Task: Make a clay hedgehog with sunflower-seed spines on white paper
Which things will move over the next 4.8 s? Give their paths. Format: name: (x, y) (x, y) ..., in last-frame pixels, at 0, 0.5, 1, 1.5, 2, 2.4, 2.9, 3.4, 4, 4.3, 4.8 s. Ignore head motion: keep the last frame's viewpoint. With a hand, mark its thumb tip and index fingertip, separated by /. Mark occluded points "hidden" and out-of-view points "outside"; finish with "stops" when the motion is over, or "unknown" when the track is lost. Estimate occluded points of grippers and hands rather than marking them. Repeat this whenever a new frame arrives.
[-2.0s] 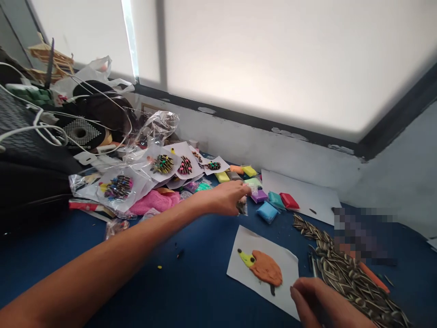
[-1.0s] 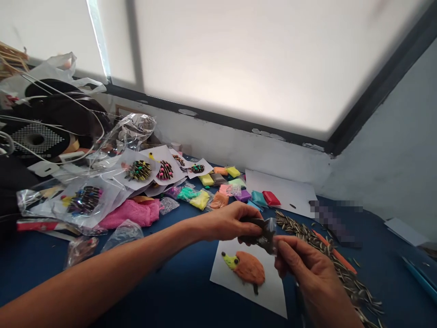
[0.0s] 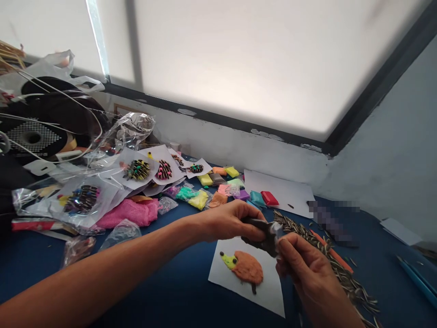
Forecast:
dark brown clay in clear plastic bag: (263, 235) (261, 239) (261, 247) (259, 248) (255, 247) (253, 246) (254, 246) (241, 227) (221, 212) (220, 210) (222, 215)
small dark clay piece: hidden hidden hidden hidden hidden hidden hidden (283, 247) (268, 251) (264, 248) hidden
left hand: (270, 240)/(268, 237) (273, 240)/(266, 239) (271, 247)/(265, 250) (273, 250)/(273, 246) (273, 251)/(268, 244) (269, 249)/(268, 243) (269, 249)/(269, 244) (251, 228)/(254, 223) (221, 204)/(223, 205) (220, 200)/(221, 201) (227, 203)/(224, 209)
right hand: (278, 239)/(279, 259) (273, 249)/(268, 238) (273, 253)/(266, 243) (271, 254)/(265, 247) (268, 254)/(261, 249) (268, 256)/(262, 249) (268, 251)/(265, 254) (287, 246)/(282, 241) (268, 246)/(261, 250) (263, 245)/(257, 248) (262, 243)/(257, 256)

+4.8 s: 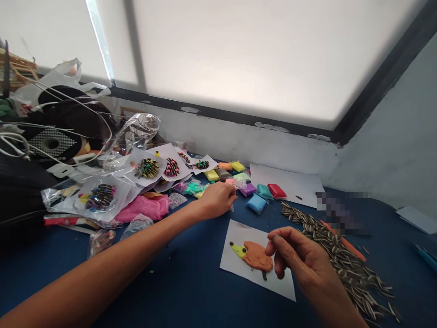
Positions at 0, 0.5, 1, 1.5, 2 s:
dark brown clay in clear plastic bag: (230, 207) (227, 205) (223, 201) stops
left hand: (234, 196)/(231, 202) (231, 201)/(231, 206) (293, 236)/(291, 244) (288, 233)/(281, 242) (289, 218)/(271, 229)
right hand: (271, 231)/(267, 244) (272, 233)/(267, 253) (279, 235)/(270, 229) (279, 233)/(273, 212) (287, 229)/(279, 237)

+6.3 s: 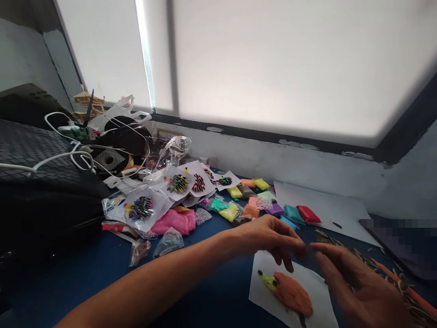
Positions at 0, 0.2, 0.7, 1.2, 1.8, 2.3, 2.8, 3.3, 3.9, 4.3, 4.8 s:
small dark clay piece: hidden hidden hidden hidden (321, 267) (313, 276) (305, 285) (317, 280) (325, 282) (327, 284) (328, 285)
left hand: (317, 248)/(304, 257) (315, 242)/(308, 254) (323, 251)/(306, 258) (321, 250)/(297, 256) (333, 261)/(304, 272) (357, 278)/(324, 305) (274, 255)/(282, 249) (322, 271)/(317, 286) (344, 257)/(340, 300) (350, 263)/(347, 302) (346, 289)/(335, 296)
right hand: (316, 258)/(308, 250) (309, 269)/(299, 242) (316, 276)/(308, 244) (309, 286)/(300, 249) (323, 274)/(316, 269) (312, 280)/(307, 275) (307, 287)/(304, 288) (323, 283)/(317, 280) (323, 279)/(331, 258) (325, 281)/(333, 257) (327, 279)/(333, 257)

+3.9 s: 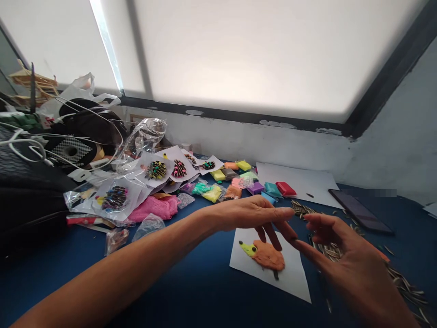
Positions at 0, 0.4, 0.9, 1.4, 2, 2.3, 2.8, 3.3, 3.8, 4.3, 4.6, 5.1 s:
small dark clay piece: (295, 240) (296, 240) (296, 240) (293, 241) (274, 268) (267, 271) (262, 269) stops
left hand: (308, 213)/(305, 250) (312, 217)/(310, 251) (308, 239)/(301, 248) (303, 240)/(293, 244) (259, 221)/(264, 219) (254, 227)/(259, 227) stops
right hand: (293, 237)/(302, 220) (294, 238)/(303, 218) (295, 236)/(303, 218) (295, 246)/(290, 238) (280, 269)/(277, 267) (274, 277)/(268, 276) (270, 275)/(265, 275) (269, 277)/(263, 273) (269, 282)/(262, 275) (272, 279)/(260, 272) (273, 277)/(264, 273) (278, 281)/(259, 262)

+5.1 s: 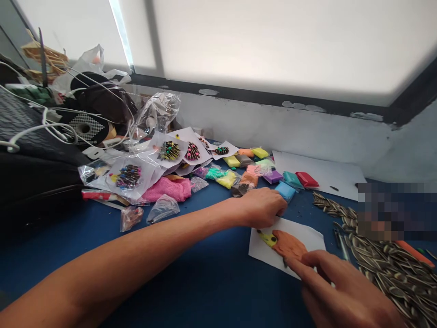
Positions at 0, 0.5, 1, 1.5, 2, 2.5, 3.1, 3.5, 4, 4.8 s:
small dark clay piece: (285, 262) (285, 263) (287, 262) (288, 263) (304, 268) stops
white paper with orange clay hedgehog: (287, 247) (287, 247) (287, 247) (287, 247) (287, 247) (287, 247) (292, 250) (290, 248) (293, 250) (295, 259)
left hand: (272, 216)/(276, 220) (271, 216)/(276, 219) (272, 216)/(277, 219) (271, 217)/(276, 220) (273, 216)/(276, 217) (284, 211)/(293, 214) (285, 275)/(296, 227) (285, 275)/(294, 229) (288, 274)/(301, 227) (282, 223)/(282, 225)
right hand: (306, 277)/(283, 255) (308, 274)/(282, 255) (313, 275)/(286, 250) (312, 271)/(284, 257) (337, 247)/(317, 238) (325, 255)/(305, 240) (330, 271)/(303, 267) (323, 271)/(295, 261) (333, 261)/(317, 251) (344, 240)/(331, 230)

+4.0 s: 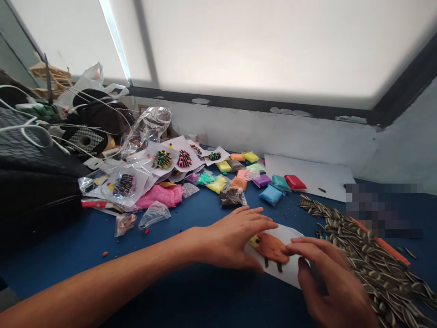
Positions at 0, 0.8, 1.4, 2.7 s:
white paper with orange clay hedgehog: (272, 250) (273, 258) stops
left hand: (264, 272)/(279, 228) (266, 225)/(266, 227) (265, 225)/(266, 229) (262, 230)/(267, 235)
right hand: (302, 258)/(289, 250) (323, 239)/(313, 230) (311, 211)/(308, 202) (275, 215)/(276, 220)

